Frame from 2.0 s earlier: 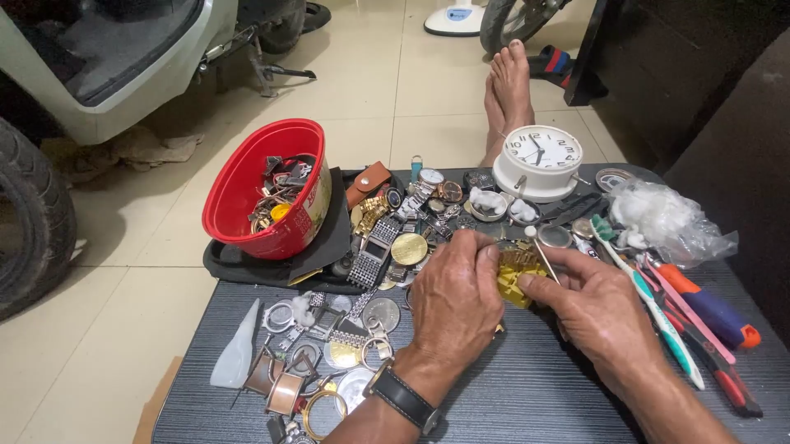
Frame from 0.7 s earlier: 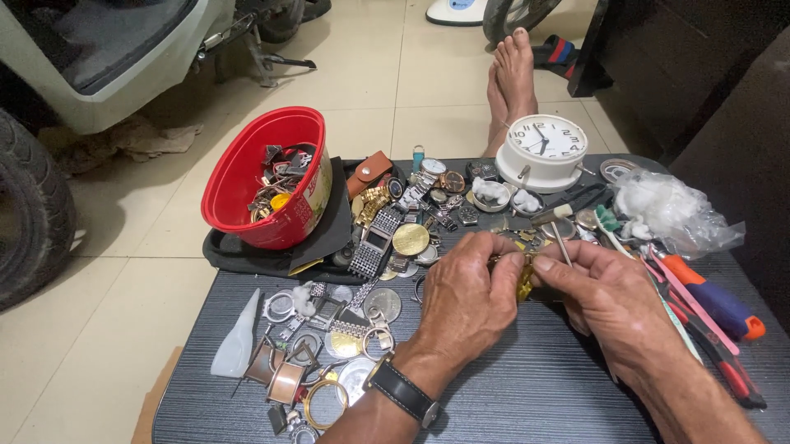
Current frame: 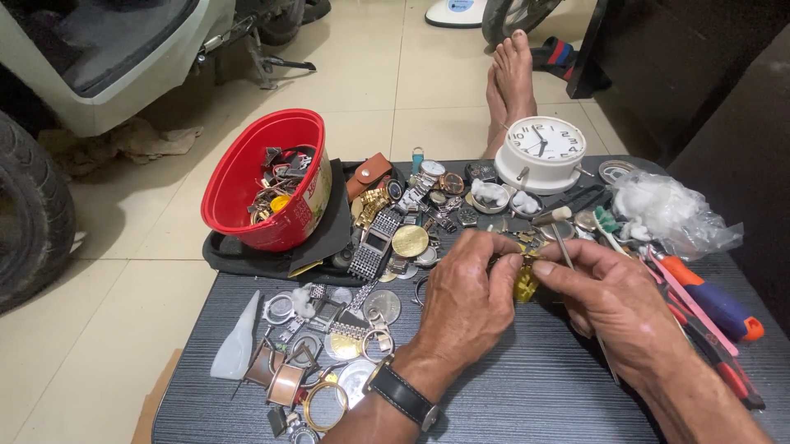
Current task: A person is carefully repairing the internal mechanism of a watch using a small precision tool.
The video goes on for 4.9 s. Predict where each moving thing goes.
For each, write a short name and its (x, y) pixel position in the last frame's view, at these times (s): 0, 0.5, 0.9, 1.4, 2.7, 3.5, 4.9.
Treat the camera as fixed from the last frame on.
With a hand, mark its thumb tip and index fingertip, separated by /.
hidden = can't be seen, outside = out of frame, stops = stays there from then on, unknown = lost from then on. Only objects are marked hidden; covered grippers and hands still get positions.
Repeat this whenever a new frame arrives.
small watchmaker's hammer: (562, 243) (568, 246) (571, 246) (561, 249) (576, 233) (581, 233) (562, 256)
gold metal watch band: (527, 259) (534, 261) (534, 257) (529, 257) (503, 251) (502, 249) (510, 251)
yellow slotted band-holder block: (525, 285) (525, 285) (525, 285) (525, 285) (519, 271) (521, 271) (527, 266)
right hand: (543, 273)/(537, 262) (537, 281)/(538, 260) (540, 281)/(541, 255) (535, 285)/(528, 249) (582, 256)/(568, 264) (578, 256)/(563, 284) (564, 274)/(552, 278)

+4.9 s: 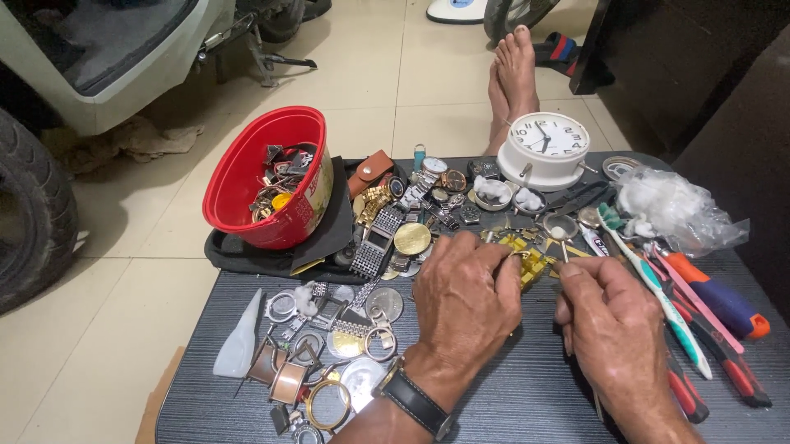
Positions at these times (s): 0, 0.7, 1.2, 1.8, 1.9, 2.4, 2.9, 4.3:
small watchmaker's hammer: (565, 254) (547, 257) (561, 245) (551, 264) (554, 262) (555, 258) (552, 243) (549, 249)
gold metal watch band: (512, 249) (508, 264) (513, 256) (515, 254) (516, 252) (519, 254) (516, 255) (527, 258)
left hand: (510, 260)/(507, 255) (506, 265)/(498, 280) (507, 267)/(504, 273) (505, 262)/(506, 265) (499, 257)/(499, 260) (500, 256)/(500, 260) (501, 262)/(503, 263) (512, 261)/(510, 264)
right hand: (567, 272)/(555, 276) (556, 288)/(558, 274) (571, 274)/(576, 262) (559, 295)/(564, 288) (565, 293)/(566, 286) (562, 292)/(567, 276) (566, 283)/(561, 269) (540, 279)/(541, 256)

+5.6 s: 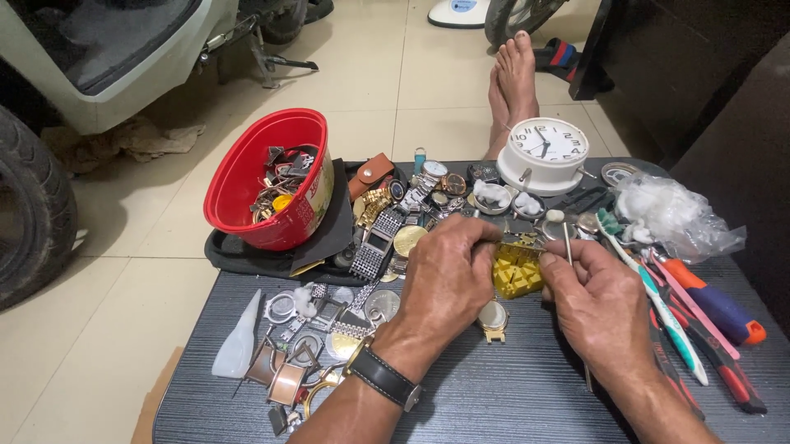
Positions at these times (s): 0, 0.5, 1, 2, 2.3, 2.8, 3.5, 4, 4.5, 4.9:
small watchmaker's hammer: (568, 244) (564, 247) (559, 253) (562, 257) (558, 258) (547, 256) stops
gold metal watch band: (518, 245) (517, 251) (518, 261) (513, 258) (510, 258) (509, 264) (497, 255) stops
left hand: (485, 249)/(497, 240) (481, 252)/(497, 239) (474, 260)/(497, 241) (465, 254)/(481, 218) (469, 239)/(472, 214) (480, 235)/(486, 233) (482, 251)/(479, 239) (481, 250)/(481, 242) (480, 250)/(480, 237) (486, 251)/(489, 243)
right hand: (549, 265)/(546, 254) (549, 267)/(545, 258) (557, 282)/(549, 262) (540, 270)/(547, 263) (531, 267)/(556, 256) (528, 277)/(544, 253) (509, 259)/(536, 276) stops

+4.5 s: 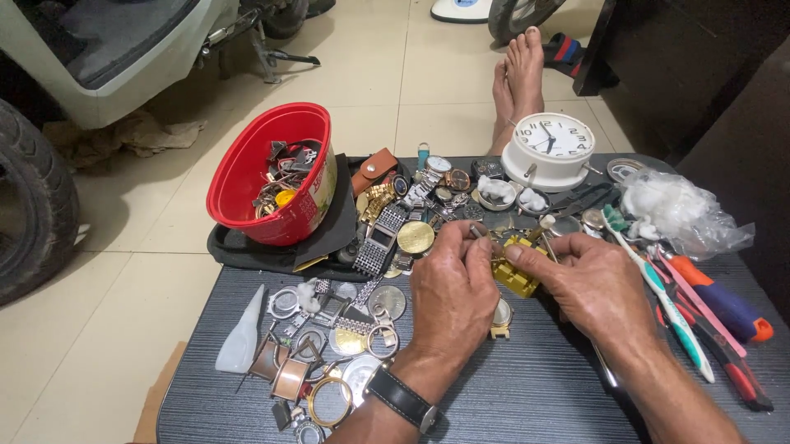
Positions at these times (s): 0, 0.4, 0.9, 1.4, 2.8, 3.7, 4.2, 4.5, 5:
small watchmaker's hammer: (549, 248) (549, 248) (555, 232) (540, 226) (558, 229) (556, 213) (540, 215) (558, 213) (559, 210)
gold metal watch band: (500, 255) (503, 253) (525, 255) (523, 257) (527, 253) stops
left hand: (483, 246)/(483, 233) (490, 246)/(493, 239) (499, 251)/(502, 241) (501, 258)/(508, 248) (499, 256)/(505, 241) (502, 256)/(508, 242) (504, 252)/(509, 235) (502, 256)/(508, 237) (499, 258)/(505, 237)
right hand: (512, 257)/(540, 270) (512, 257)/(539, 272) (560, 253)/(552, 250) (554, 246)/(545, 250) (566, 255)/(568, 242) (571, 230)/(562, 240) (559, 240)/(551, 238) (570, 238)/(565, 223) (566, 234)/(563, 233)

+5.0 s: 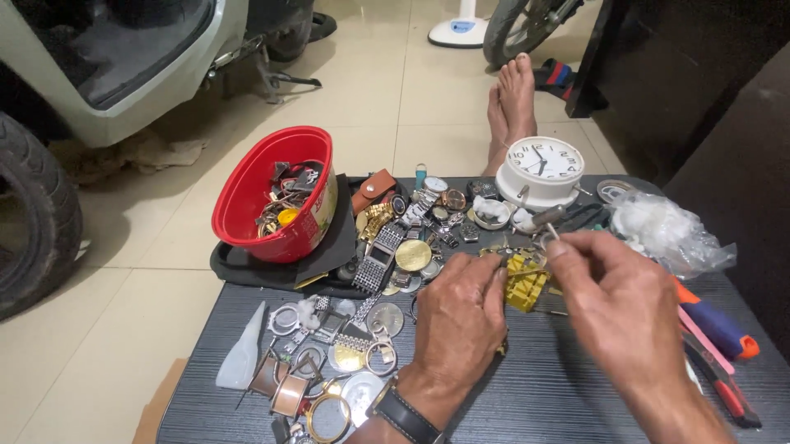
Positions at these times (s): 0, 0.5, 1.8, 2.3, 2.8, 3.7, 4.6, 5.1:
small watchmaker's hammer: (553, 232) (561, 227) (548, 261) (547, 263) (547, 262) (568, 212) (552, 266) (550, 268)
left hand: (496, 278)/(501, 258) (498, 278)/(503, 261) (486, 280)/(489, 256) (488, 277)/(491, 263) (490, 283)/(495, 270) (489, 283)/(484, 248) (483, 282)/(486, 262) (486, 281)/(488, 280)
right hand: (559, 256)/(557, 254) (573, 254)/(573, 227) (540, 286)/(546, 271) (536, 286)/(545, 269) (538, 286)/(550, 267) (584, 247)/(584, 218) (528, 283)/(554, 263) (532, 284)/(552, 267)

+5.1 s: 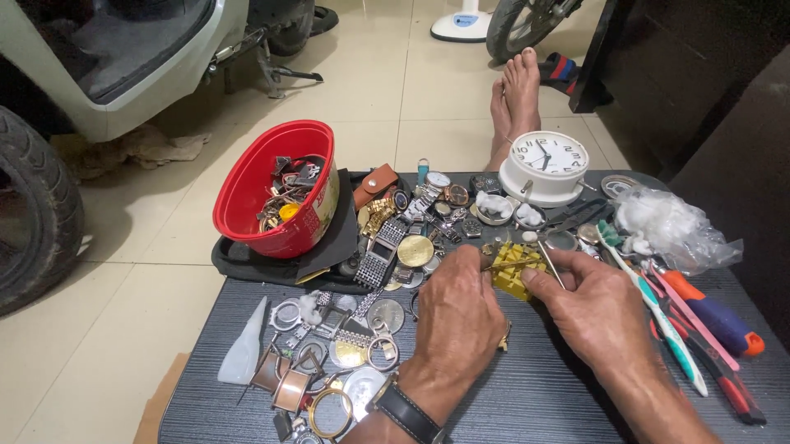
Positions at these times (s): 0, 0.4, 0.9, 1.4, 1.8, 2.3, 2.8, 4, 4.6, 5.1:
small watchmaker's hammer: (551, 264) (552, 263) (547, 222) (520, 247) (534, 226) (508, 228) (498, 241) (508, 237) (560, 232) (571, 233)
gold metal watch band: (511, 264) (513, 264) (519, 267) (511, 267) (517, 264) (496, 267) hidden (496, 270) (522, 268) (522, 264)
right hand: (532, 279)/(552, 263) (535, 278)/(553, 264) (562, 250)/(560, 228) (548, 270)/(536, 257) (559, 253)/(552, 238) (505, 249)/(509, 242) (498, 259)/(508, 271) (507, 260)/(509, 259) (544, 248)/(538, 270) (559, 243)/(552, 260)

